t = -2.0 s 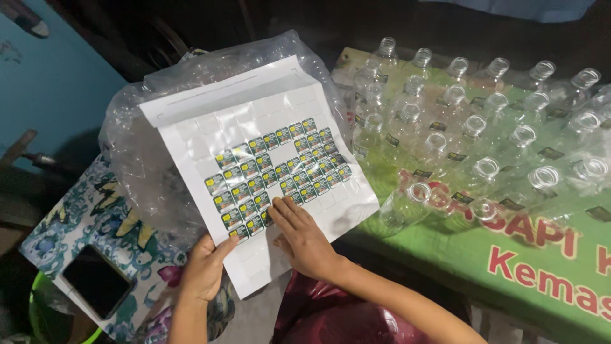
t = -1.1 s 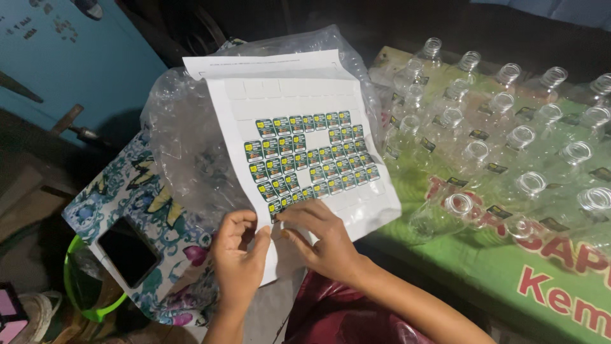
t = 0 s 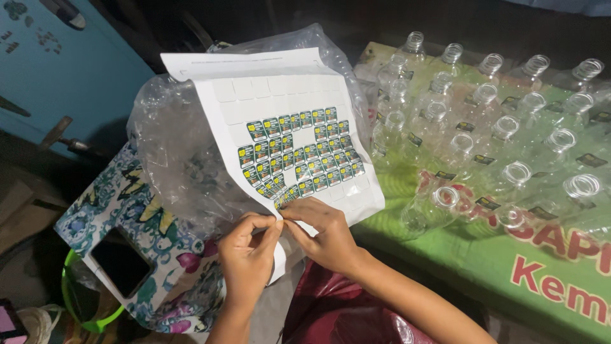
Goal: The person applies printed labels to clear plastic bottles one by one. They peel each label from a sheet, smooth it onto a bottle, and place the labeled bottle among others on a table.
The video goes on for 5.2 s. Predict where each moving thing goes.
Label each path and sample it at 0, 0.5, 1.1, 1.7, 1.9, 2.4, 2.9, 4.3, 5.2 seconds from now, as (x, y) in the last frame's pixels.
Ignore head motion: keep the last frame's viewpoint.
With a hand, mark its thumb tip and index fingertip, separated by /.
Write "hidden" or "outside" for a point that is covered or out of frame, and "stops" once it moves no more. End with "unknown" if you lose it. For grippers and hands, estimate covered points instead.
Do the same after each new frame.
white sheets of printed labels: (288, 155) (289, 153) (292, 154) (294, 151) (294, 150) (295, 151) (289, 150) (281, 143) (281, 143)
small dark green and yellow label: (282, 206) (286, 204) (290, 204) (292, 203) (291, 203) (293, 205) (300, 191) (330, 196) (366, 219)
left hand: (278, 224)/(277, 225) (284, 220)/(282, 221) (288, 219)/(285, 217) (287, 219)/(284, 217) (287, 220)/(284, 217) (286, 218)/(284, 218) (255, 208)/(248, 207) (318, 216)/(324, 199) (350, 220)/(369, 212)
right hand: (286, 224)/(283, 212) (295, 218)/(291, 209) (294, 222)/(295, 210) (297, 221)/(295, 210) (297, 220)/(295, 211) (300, 213)/(298, 207) (316, 191)/(309, 198) (339, 194)/(340, 187) (383, 223)/(381, 221)

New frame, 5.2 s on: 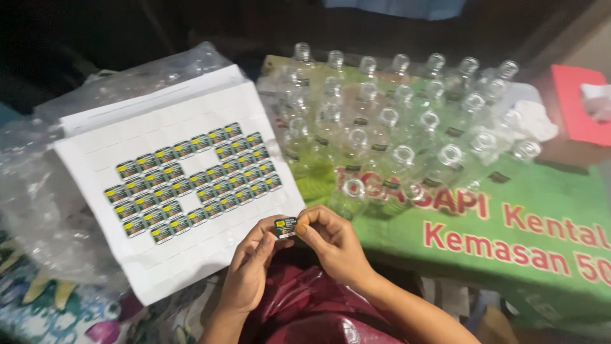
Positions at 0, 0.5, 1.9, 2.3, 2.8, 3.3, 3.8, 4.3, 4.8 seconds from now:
small dark green and yellow label: (286, 227) (410, 204) (358, 257) (347, 272) (335, 275) (341, 281) (363, 278) (368, 273) (390, 245)
clear plastic bottle: (347, 203) (348, 203) (349, 246) (340, 248) (330, 248) (333, 249) (338, 247) (341, 244) (345, 246)
left hand: (270, 234)/(287, 221) (361, 228)/(332, 178) (347, 240)/(342, 200) (333, 231)/(339, 205) (315, 220)/(331, 208) (319, 242)/(334, 211) (327, 236)/(329, 208) (335, 234)/(333, 203) (343, 240)/(337, 202)
right hand: (301, 228)/(299, 226) (420, 215)/(417, 211) (372, 260)/(372, 262) (357, 275)/(362, 275) (346, 279)/(351, 278) (355, 283)/(358, 282) (377, 279)/(373, 277) (385, 272)/(377, 271) (404, 246)/(398, 249)

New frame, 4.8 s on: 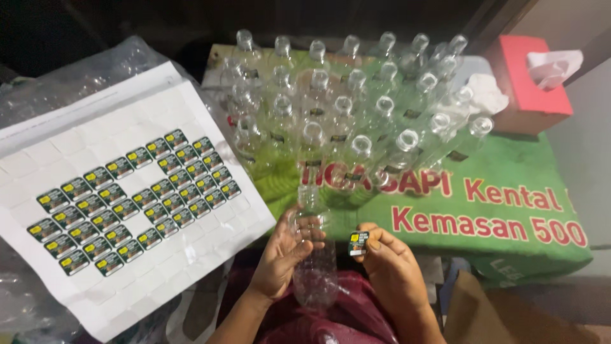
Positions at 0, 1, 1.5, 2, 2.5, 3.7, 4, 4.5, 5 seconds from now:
small dark green and yellow label: (359, 244) (327, 251) (326, 252) (355, 235) (319, 287) (319, 250) stops
left hand: (311, 244)/(302, 203) (310, 243)/(305, 205) (310, 245)/(304, 205) (308, 246)/(297, 205) (289, 218)/(295, 200) (294, 228)/(298, 203) stops
right hand: (372, 243)/(367, 247) (339, 253)/(339, 256) (339, 252)/(337, 255) (369, 236)/(365, 237) (331, 285)/(335, 284) (331, 252)/(332, 258) stops

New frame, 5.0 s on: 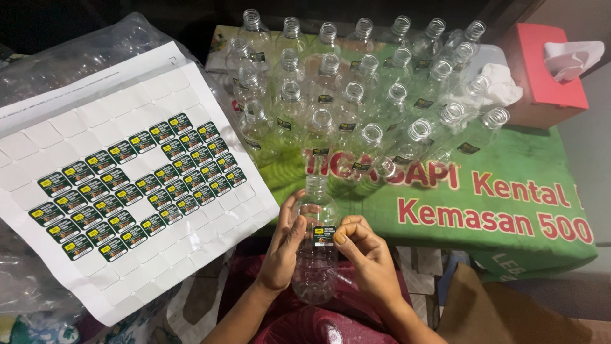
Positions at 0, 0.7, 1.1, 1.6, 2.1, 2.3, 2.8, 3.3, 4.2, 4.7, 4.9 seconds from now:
small dark green and yellow label: (325, 236) (324, 235) (324, 234) (321, 234) (313, 229) (322, 237) (322, 238) (316, 223) (441, 212) (454, 186) (449, 181)
clear plastic bottle: (315, 242) (315, 242) (314, 242) (313, 241) (309, 238) (314, 243) (316, 244) (315, 236) (453, 206) (461, 182) (458, 178)
left hand: (301, 218)/(304, 191) (310, 231)/(304, 190) (308, 230)/(302, 192) (307, 228)/(300, 192) (298, 223)/(293, 187) (307, 230)/(303, 192) (307, 232)/(306, 193) (299, 215)/(302, 182) (401, 239)/(409, 206) (410, 222)/(414, 192) (412, 222)/(414, 191)
right hand: (337, 239)/(336, 244) (337, 238)/(335, 244) (336, 237)/(335, 243) (338, 237)/(334, 243) (347, 232)/(335, 231) (344, 230)/(342, 218) (338, 231)/(343, 221) (334, 248)/(338, 210) (436, 215)/(482, 194) (449, 188)/(492, 171) (446, 186)/(487, 170)

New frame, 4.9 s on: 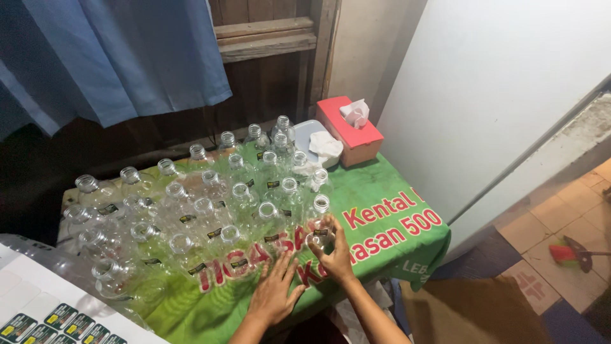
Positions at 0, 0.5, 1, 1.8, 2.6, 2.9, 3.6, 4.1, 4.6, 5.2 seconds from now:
white sheets of printed labels: (46, 315) (46, 315) (46, 315) outside outside (45, 295) (157, 302) (122, 337) (233, 199) (233, 199)
clear plastic bottle: (321, 228) (309, 227) (306, 251) (306, 251) (306, 251) (306, 251) (306, 251) (306, 251) (306, 251) hidden
large clear plastic bag: (33, 253) (33, 253) (33, 253) (33, 253) (33, 253) (33, 253) (33, 253) (33, 253) (33, 253) outside
left hand: (303, 287)/(294, 258) (300, 283)/(287, 254) outside/(239, 341) outside unknown
right hand: (310, 242)/(331, 215) (304, 239)/(321, 213) (297, 267)/(306, 266) outside (238, 325)/(222, 303) (272, 257)/(265, 230) (306, 252)/(308, 230) (344, 334)/(342, 326) outside outside

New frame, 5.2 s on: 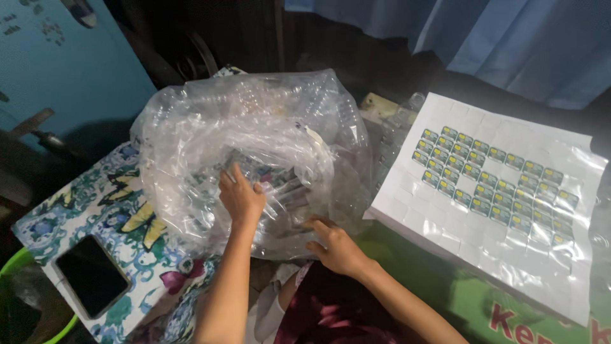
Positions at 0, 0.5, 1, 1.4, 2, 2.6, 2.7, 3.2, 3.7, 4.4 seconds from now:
large clear plastic bag: (253, 167) (252, 154) (238, 141) (225, 138) (221, 138) (216, 136) (215, 136) (199, 130) (192, 126) (152, 141)
left hand: (257, 184)/(235, 164) (240, 161)/(220, 132) (208, 116)/(191, 83) (207, 116)/(196, 90) (206, 109)/(194, 82) (150, 133)/(145, 110) (145, 131)/(143, 119) (142, 121)/(117, 104) (186, 148)/(172, 137) (96, 214)/(76, 175)
right hand: (309, 246)/(305, 224) (278, 159)/(285, 115) (275, 147)/(262, 140) (242, 142)/(238, 135) (242, 109)/(230, 95) (234, 93)/(233, 86) (225, 87)/(229, 76) (215, 130)/(204, 101) (208, 149)/(206, 115) (209, 147)/(208, 115)

